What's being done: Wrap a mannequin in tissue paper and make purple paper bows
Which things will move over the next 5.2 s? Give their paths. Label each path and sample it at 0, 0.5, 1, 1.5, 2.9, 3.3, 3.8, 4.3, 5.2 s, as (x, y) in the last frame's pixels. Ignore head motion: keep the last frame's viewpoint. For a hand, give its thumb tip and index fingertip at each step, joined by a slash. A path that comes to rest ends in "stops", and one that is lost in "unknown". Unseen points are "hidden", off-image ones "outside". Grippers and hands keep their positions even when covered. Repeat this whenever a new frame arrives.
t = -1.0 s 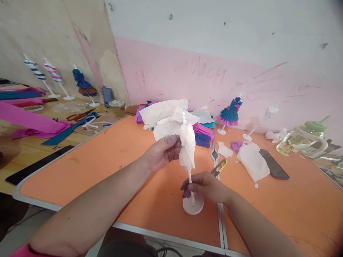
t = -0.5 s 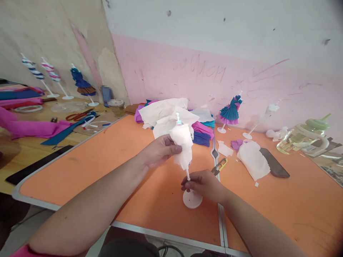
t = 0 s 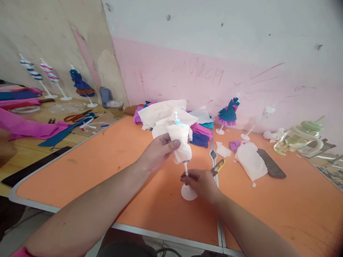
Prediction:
tissue-wrapped mini mannequin: (182, 149) (187, 155) (195, 159) (204, 162) hidden (209, 127) (209, 124) stops
short purple paper strip: (234, 146) (234, 146) (234, 146) (234, 146) (234, 146) (234, 146) (232, 145) (201, 165) (192, 162)
left hand: (179, 141)/(184, 137) (185, 158)/(188, 152) (190, 161)/(197, 145) (206, 185)/(209, 159) unknown
right hand: (184, 178)/(182, 180) (196, 176)/(198, 151) (205, 161)/(222, 118) (206, 137)/(206, 119) (226, 165)/(219, 164) (228, 153)/(226, 148) (234, 138)/(232, 140) (209, 152)/(206, 154) (213, 159)/(216, 161)

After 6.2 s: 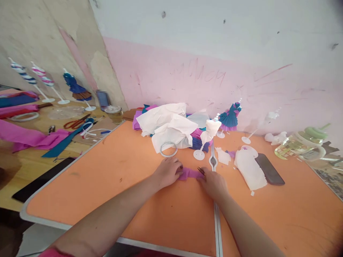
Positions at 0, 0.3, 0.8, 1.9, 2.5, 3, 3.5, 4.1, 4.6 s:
yellow thread snips: (203, 173) (205, 175) (234, 148) (213, 168) (213, 168) (213, 168) (214, 167) (190, 183) (189, 184)
short purple paper strip: (190, 173) (190, 174) (226, 148) (232, 148) stops
large white tissue sheet: (168, 126) (168, 126) (168, 126) (167, 123) (169, 120) (170, 117) (167, 128) (167, 134) (167, 132)
white tape roll: (169, 149) (169, 149) (169, 149) (169, 149) (169, 149) (169, 149) (169, 149) (186, 165) (192, 174)
left hand: (183, 172)/(183, 170) (187, 174)/(186, 175) (190, 173)/(191, 172) (180, 142)/(182, 132) unknown
right hand: (200, 177)/(203, 174) (199, 178)/(199, 171) (228, 153)/(229, 148) (213, 169)/(212, 166) (213, 169)/(212, 166) (214, 169)/(212, 166) (214, 168)/(212, 166) (193, 183)/(189, 173) (190, 186)/(192, 184)

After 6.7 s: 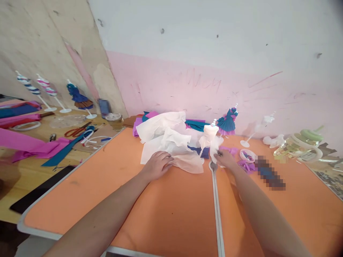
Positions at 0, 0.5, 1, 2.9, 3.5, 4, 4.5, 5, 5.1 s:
yellow thread snips: (220, 153) (234, 162) (250, 171) hidden (203, 185) (189, 187) (212, 181) (229, 176) (231, 180)
large white tissue sheet: (168, 142) (168, 142) (169, 142) (162, 139) stops
thin tape ring: hidden (237, 171) (237, 171) hidden hidden (182, 168) (217, 175) (236, 173) (235, 176)
long purple paper strip: (247, 166) (247, 166) (244, 168) hidden (188, 184) (177, 219) (185, 196) (190, 186) (188, 185)
left hand: (171, 164)/(175, 160) (171, 164)/(176, 160) (173, 170)/(178, 165) (175, 171)/(177, 171) (188, 179)/(189, 180) (185, 217)/(189, 219) (185, 194)/(188, 188) (187, 185)/(188, 182) (187, 180)/(186, 181)

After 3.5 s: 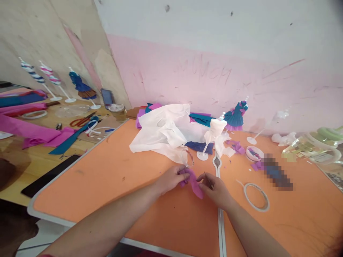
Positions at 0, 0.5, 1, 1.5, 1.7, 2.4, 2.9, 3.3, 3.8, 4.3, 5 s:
yellow thread snips: (206, 183) (192, 183) (216, 178) (235, 174) (236, 179) (204, 191) (221, 180) (227, 178) (211, 192) (203, 187) (208, 188)
thin tape ring: hidden (184, 164) (220, 173) (241, 172) stops
long purple paper strip: (192, 182) (179, 219) (187, 193) (192, 184) (190, 183) (187, 191) (197, 184) (196, 176) (190, 181) (181, 180) (181, 178)
left hand: (191, 176)/(192, 176) (187, 213)/(191, 216) (187, 191)/(190, 184) (190, 181)/(191, 178) (190, 176)/(189, 177) (191, 191)/(194, 187) (187, 184)/(183, 186) (185, 176)/(180, 178) (190, 182)/(187, 185) (173, 180)/(170, 167) (184, 176)/(181, 164)
right hand: (202, 183)/(199, 182) (196, 187)/(187, 172) (215, 180)/(215, 180) (235, 178)/(237, 179) (237, 181)/(238, 181) (200, 201)/(196, 175) (219, 182)/(212, 175) (222, 179)/(216, 172) (200, 182)/(201, 184) (203, 188)/(201, 182) (207, 191)/(203, 179)

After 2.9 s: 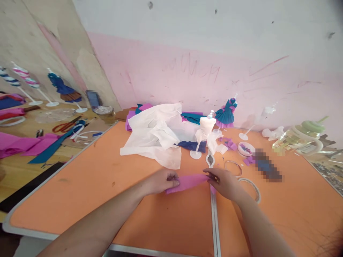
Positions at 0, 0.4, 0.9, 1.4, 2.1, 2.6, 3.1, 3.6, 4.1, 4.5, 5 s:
yellow thread snips: (213, 177) (219, 175) (203, 190) (197, 185) (201, 186) (202, 184) (198, 188) (199, 206) (188, 195) (184, 200) (183, 197)
large white tissue sheet: (155, 135) (155, 135) (155, 135) (155, 135) (155, 135) (155, 135) (155, 135) (157, 141) (161, 144) (159, 118) (161, 120)
long purple paper strip: (189, 182) (188, 175) (182, 180) (173, 179) (174, 178) (173, 178) (175, 180) (179, 184) (167, 193) (167, 196) (169, 196)
left hand: (179, 183)/(176, 185) (177, 175)/(173, 178) (182, 181)/(180, 184) (165, 180)/(162, 168) (177, 175)/(173, 163) (179, 179)/(177, 169) (177, 178)/(171, 181) (173, 176)/(171, 177) (164, 166)/(168, 150) (154, 118)/(151, 113) (179, 130)/(175, 124)
right hand: (211, 179)/(205, 172) (215, 176)/(208, 169) (192, 180)/(194, 182) (197, 186)/(194, 180) (200, 188)/(197, 177) (200, 187)/(197, 187) (194, 192)/(194, 198) (192, 195)/(187, 204) (192, 199)/(188, 193) (189, 203)/(188, 199) (190, 201)/(189, 196)

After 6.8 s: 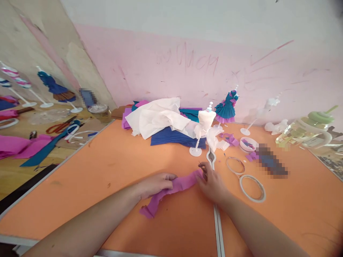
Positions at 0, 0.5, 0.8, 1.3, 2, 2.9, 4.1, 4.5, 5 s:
yellow thread snips: (205, 173) (194, 202) (193, 204) (190, 195) (190, 193) (191, 191) (191, 189) (189, 190) (189, 195)
long purple paper strip: (173, 188) (170, 186) (168, 185) (172, 179) (174, 182) (173, 187) (174, 201) stops
left hand: (176, 183)/(176, 186) (178, 177)/(180, 179) (176, 178)/(182, 168) (173, 176)/(180, 164) (178, 178)/(182, 165) (179, 180)/(184, 167) (183, 186)/(185, 174) (184, 186)/(182, 167) (185, 191)/(182, 164)
right hand: (199, 176)/(199, 169) (191, 188)/(184, 203) (191, 190)/(183, 203) (194, 191)/(187, 202) (194, 191)/(187, 198) (194, 189)/(187, 196) (193, 188)/(191, 200) (192, 190)/(189, 203) (192, 191)/(188, 205)

